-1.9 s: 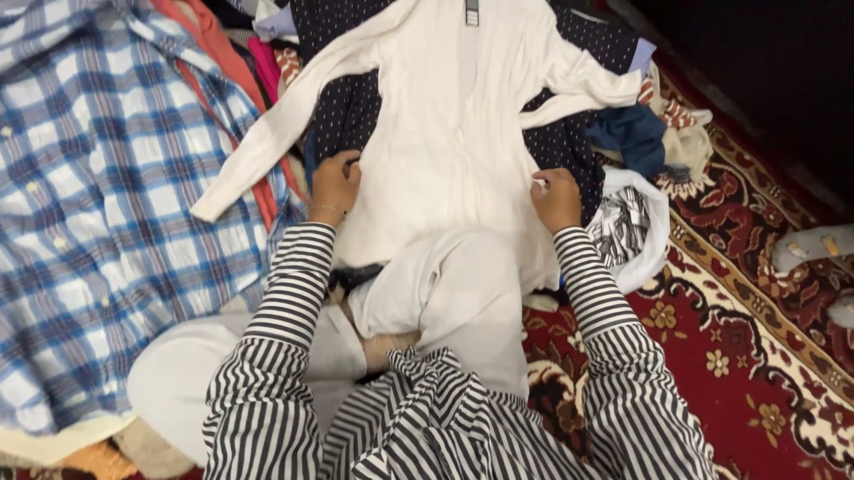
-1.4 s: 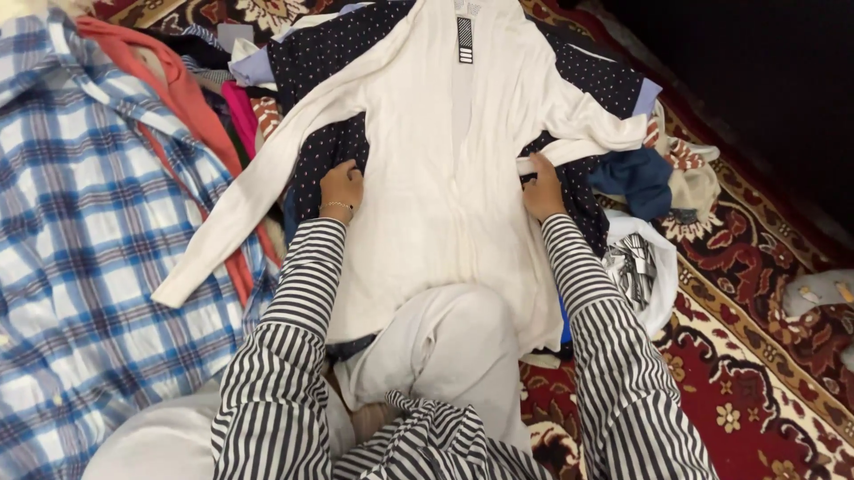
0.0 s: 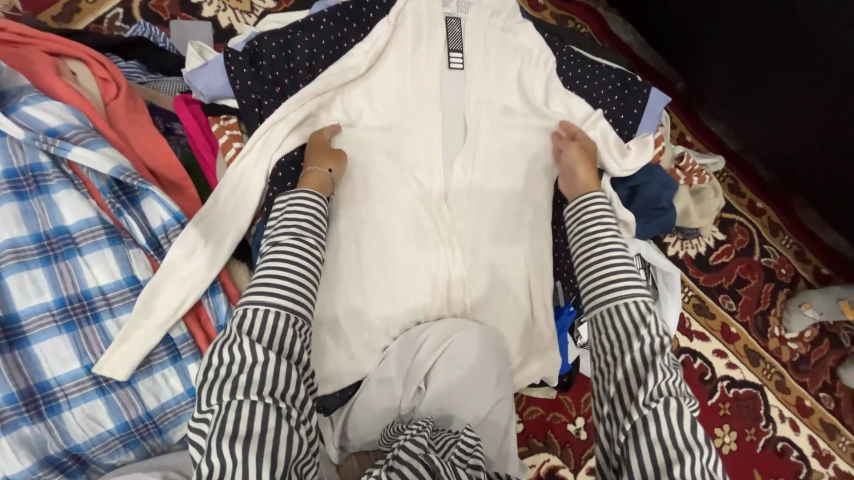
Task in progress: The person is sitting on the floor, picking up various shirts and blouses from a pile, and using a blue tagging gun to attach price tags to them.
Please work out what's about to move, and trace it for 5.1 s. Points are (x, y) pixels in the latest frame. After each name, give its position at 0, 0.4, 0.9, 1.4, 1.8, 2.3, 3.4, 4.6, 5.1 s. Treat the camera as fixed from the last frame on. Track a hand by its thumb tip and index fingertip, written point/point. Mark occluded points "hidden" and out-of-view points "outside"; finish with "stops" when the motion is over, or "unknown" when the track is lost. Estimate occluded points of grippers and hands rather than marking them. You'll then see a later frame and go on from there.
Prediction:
white cardigan: (444, 187) (443, 183) (438, 193) (412, 207) stops
blue tagging gun: (566, 329) (566, 329) (566, 329) (566, 329) (566, 329) (545, 344) (598, 342) (532, 286) (546, 289)
left hand: (334, 152)/(336, 126) (419, 191)/(413, 160) (402, 241)/(381, 209) (366, 285)/(339, 251) (472, 333)/(463, 296) (520, 356)/(503, 324) (523, 361)/(507, 329) (486, 319)/(493, 295) (501, 318)/(512, 288)
right hand: (556, 138)/(566, 123) (468, 191)/(488, 157) (457, 231)/(477, 204) (459, 300)/(466, 266) (545, 352)/(538, 335) (537, 377)/(552, 349) (571, 359)/(594, 340) (507, 306)/(540, 291) (533, 303)/(562, 299)

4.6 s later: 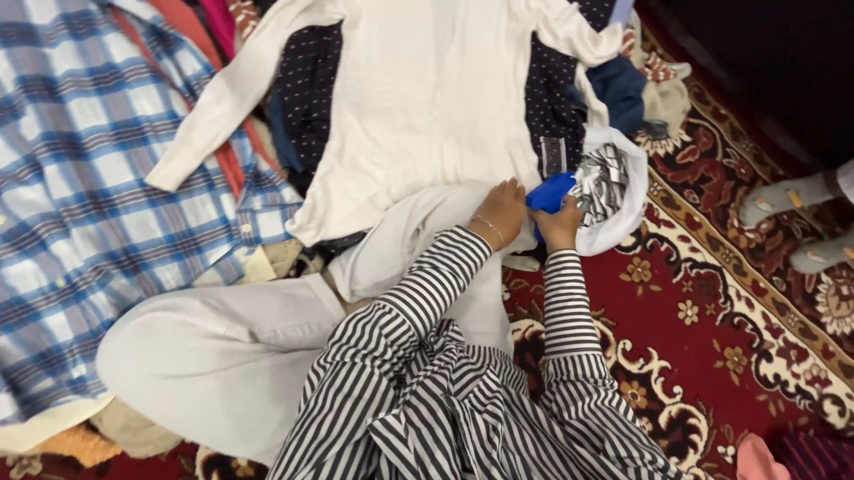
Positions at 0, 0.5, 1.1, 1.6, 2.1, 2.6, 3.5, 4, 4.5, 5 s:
white cardigan: (434, 73) (434, 73) (434, 73) (434, 73) (446, 111) (430, 114) (460, 129) stops
blue plaid shirt: (80, 187) (80, 187) (80, 187) (80, 187) (80, 187) (80, 187) (80, 187) (80, 187) (40, 240) (25, 262)
blue tagging gun: (551, 193) (562, 203) (584, 243) stops
left hand: (513, 208)/(520, 187) (523, 219)/(533, 192) (530, 174)/(529, 156) (323, 148)/(320, 120) (168, 201)/(166, 180) (138, 217)/(140, 195) outside (30, 287)/outside outside outside
right hand: (529, 208)/(559, 197) (551, 211)/(577, 210) (528, 176)/(540, 158) (316, 152)/(312, 133) (204, 202)/(180, 179) (228, 195)/(243, 201) (197, 155)/(195, 126) (138, 210)/(98, 164) (135, 203)/(141, 196) (156, 197)/(170, 196)

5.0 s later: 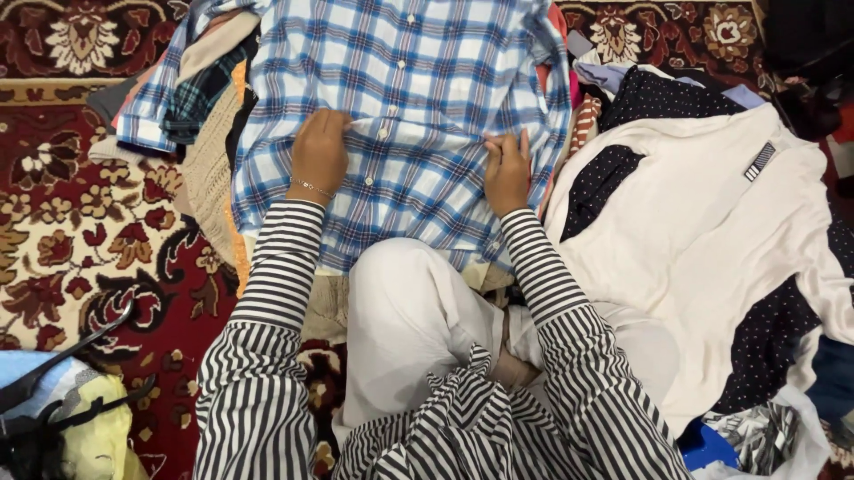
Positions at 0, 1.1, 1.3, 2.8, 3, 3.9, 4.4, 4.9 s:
blue plaid shirt: (390, 123) (439, 158) (447, 170) (490, 251) (482, 262) (474, 293) stops
left hand: (346, 120)/(349, 123) (390, 192)/(396, 177) (414, 222)/(406, 183) (435, 268)/(437, 262) (427, 287)/(427, 275) (455, 340)/(448, 289) (464, 257)/(454, 214) (466, 285)/(452, 239)
right hand: (486, 140)/(490, 145) (565, 189)/(554, 178) (564, 198)/(558, 194) (599, 310)/(598, 305) (593, 327)/(586, 315) (560, 368)/(574, 325) (513, 259)/(539, 223) (514, 283)/(538, 249)

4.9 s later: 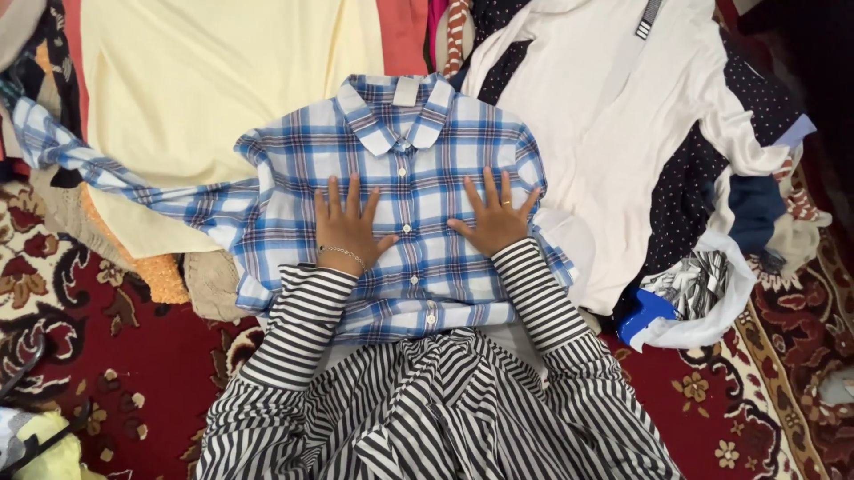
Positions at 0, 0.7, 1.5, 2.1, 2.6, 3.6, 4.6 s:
blue tagging gun: (646, 313) (646, 313) (646, 313) (646, 313) (646, 338) (660, 377) (653, 374)
left hand: (396, 234)/(373, 189) (391, 240)/(373, 200) (527, 266)/(528, 229) (606, 333)/(607, 326) (610, 348)/(613, 342) (609, 337)/(609, 333) (632, 343)/(647, 336)
right hand: (451, 219)/(469, 178) (454, 226)/(474, 188) (543, 227)/(551, 206) (642, 333)/(646, 324) (629, 338)/(661, 348) (649, 382)/(672, 381) (644, 379)/(665, 375)

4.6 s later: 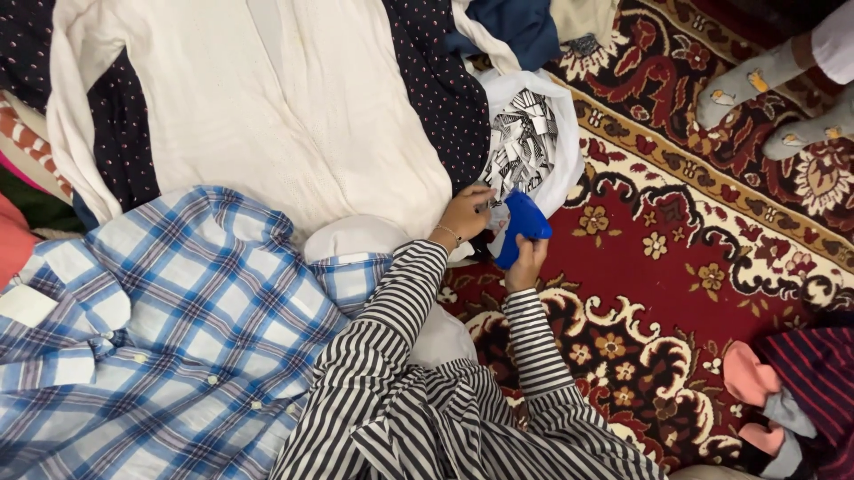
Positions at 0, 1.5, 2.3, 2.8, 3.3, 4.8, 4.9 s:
blue plaid shirt: (184, 367) (184, 367) (184, 367) (184, 367) (184, 367) (181, 339) (188, 334)
blue tagging gun: (522, 224) (497, 213) (404, 210) (294, 243) (199, 268) (180, 267) (186, 266)
black and white price tag: (483, 207) (450, 174) (353, 191) (244, 229) (124, 285) (128, 281) (136, 277)
left hand: (486, 212)/(496, 192) (445, 201)/(430, 159) (351, 222)/(344, 172) (252, 252)/(233, 206) (143, 307)/(96, 263) outside/(44, 258) outside/(48, 255)
right hand: (515, 238)/(530, 218) (492, 223)/(507, 196) (401, 231)/(404, 187) (283, 273)/(274, 216) (182, 288)/(169, 262) (159, 281)/(146, 260) (164, 278)/(151, 257)

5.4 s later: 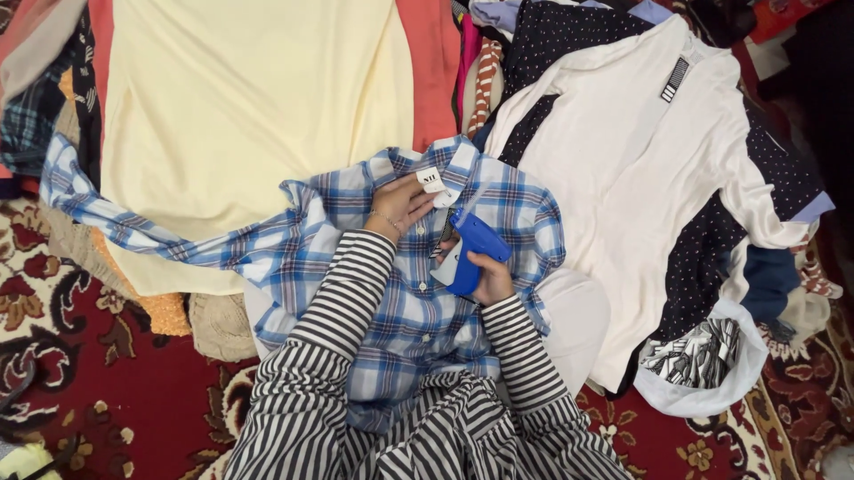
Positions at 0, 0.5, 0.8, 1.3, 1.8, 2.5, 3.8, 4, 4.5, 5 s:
left hand: (420, 181)/(419, 178) (428, 188)/(427, 178) (426, 174)/(423, 175) (420, 185)/(428, 157) (428, 176)/(429, 168) (413, 169)/(412, 171) (429, 185)/(416, 183) (430, 184)/(415, 183) (425, 189)/(408, 179) (429, 178)/(426, 180)

